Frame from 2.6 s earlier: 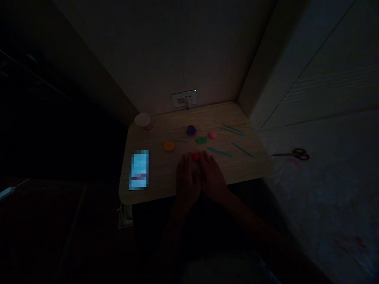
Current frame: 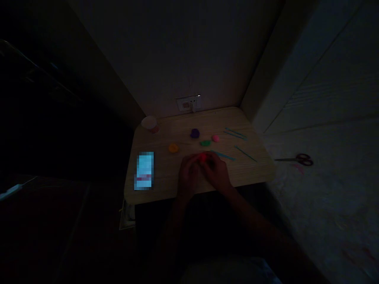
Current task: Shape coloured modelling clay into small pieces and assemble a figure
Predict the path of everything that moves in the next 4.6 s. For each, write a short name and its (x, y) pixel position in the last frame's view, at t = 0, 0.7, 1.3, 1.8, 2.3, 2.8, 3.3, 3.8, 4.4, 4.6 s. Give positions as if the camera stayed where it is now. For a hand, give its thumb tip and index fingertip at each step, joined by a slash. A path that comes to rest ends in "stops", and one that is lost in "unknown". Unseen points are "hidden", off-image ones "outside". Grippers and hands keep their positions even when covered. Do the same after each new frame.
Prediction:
right hand: (201, 162)/(202, 153) (201, 160)/(201, 155) (202, 160)/(197, 155) (200, 160)/(197, 156) (200, 160)/(197, 158) (199, 160)/(198, 160) (200, 160)/(197, 158) stops

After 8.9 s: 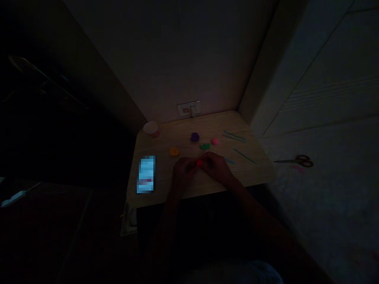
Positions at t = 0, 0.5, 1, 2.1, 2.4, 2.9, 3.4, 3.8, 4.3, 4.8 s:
red modelling clay piece: (200, 163) (198, 162) (198, 162) (200, 162) (199, 162) (190, 159) (197, 164) stops
left hand: (198, 166)/(197, 161) (197, 166)/(197, 160) (198, 165)/(201, 161) (199, 166)/(203, 165) (199, 166)/(203, 165) (188, 158)/(185, 156) (199, 167)/(197, 162) (200, 168)/(199, 162) (198, 166)/(198, 160) (198, 166)/(200, 164)
right hand: (200, 166)/(200, 161) (201, 164)/(198, 160) (201, 164)/(198, 160) (207, 157)/(204, 157) (206, 158)/(203, 158) (205, 158)/(203, 159) (198, 167)/(197, 161) (199, 163)/(199, 165) (201, 163)/(198, 161) (202, 165)/(202, 165)

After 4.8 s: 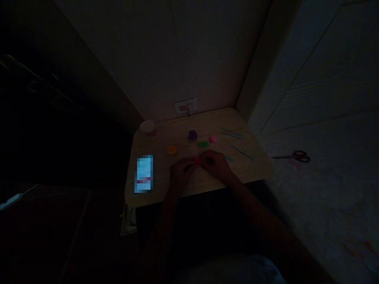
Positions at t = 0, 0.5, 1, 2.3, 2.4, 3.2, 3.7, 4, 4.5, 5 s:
left hand: (196, 164)/(198, 162) (195, 164)/(198, 162) (199, 163)/(199, 163) (185, 164)/(182, 154) (184, 164)/(182, 155) (187, 162)/(187, 158) (194, 164)/(194, 158) (196, 164)/(197, 162) stops
right hand: (201, 163)/(201, 163) (201, 162)/(199, 161) (201, 162)/(198, 161) (198, 164)/(190, 162) (197, 165)/(190, 163) (195, 164)/(192, 164) (198, 164)/(193, 159) (200, 163)/(196, 161) (199, 164)/(197, 163) (200, 161)/(199, 158)

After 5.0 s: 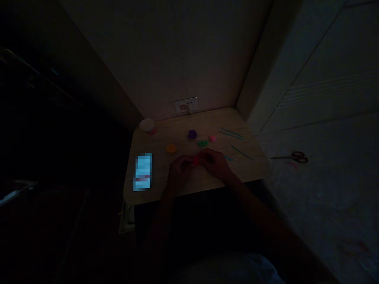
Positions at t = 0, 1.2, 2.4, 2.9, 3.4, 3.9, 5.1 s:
right hand: (199, 160)/(198, 157) (197, 163)/(195, 159) (199, 159)/(198, 161) (200, 161)/(199, 163) (200, 159)/(200, 161) (200, 162)/(200, 163) (199, 194)/(203, 197)

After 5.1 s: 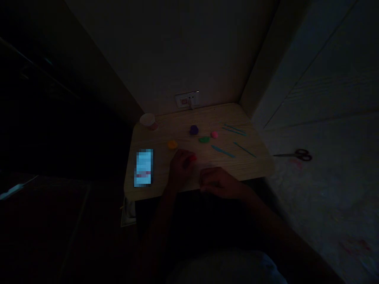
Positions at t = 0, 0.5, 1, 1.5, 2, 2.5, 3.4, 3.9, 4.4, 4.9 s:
red modelling clay piece: (192, 158) (193, 160) (197, 159) (197, 158) (197, 158) (196, 160) (199, 158) (201, 155) (205, 152) (198, 159)
right hand: (200, 191)/(205, 193) (200, 164)/(203, 169) (197, 160)/(196, 156) (199, 158)/(197, 157) (198, 159)/(197, 158) (197, 163)/(193, 156) (198, 161)/(199, 152) (199, 157)/(200, 153) (202, 155)/(203, 150) (196, 162)/(194, 158)

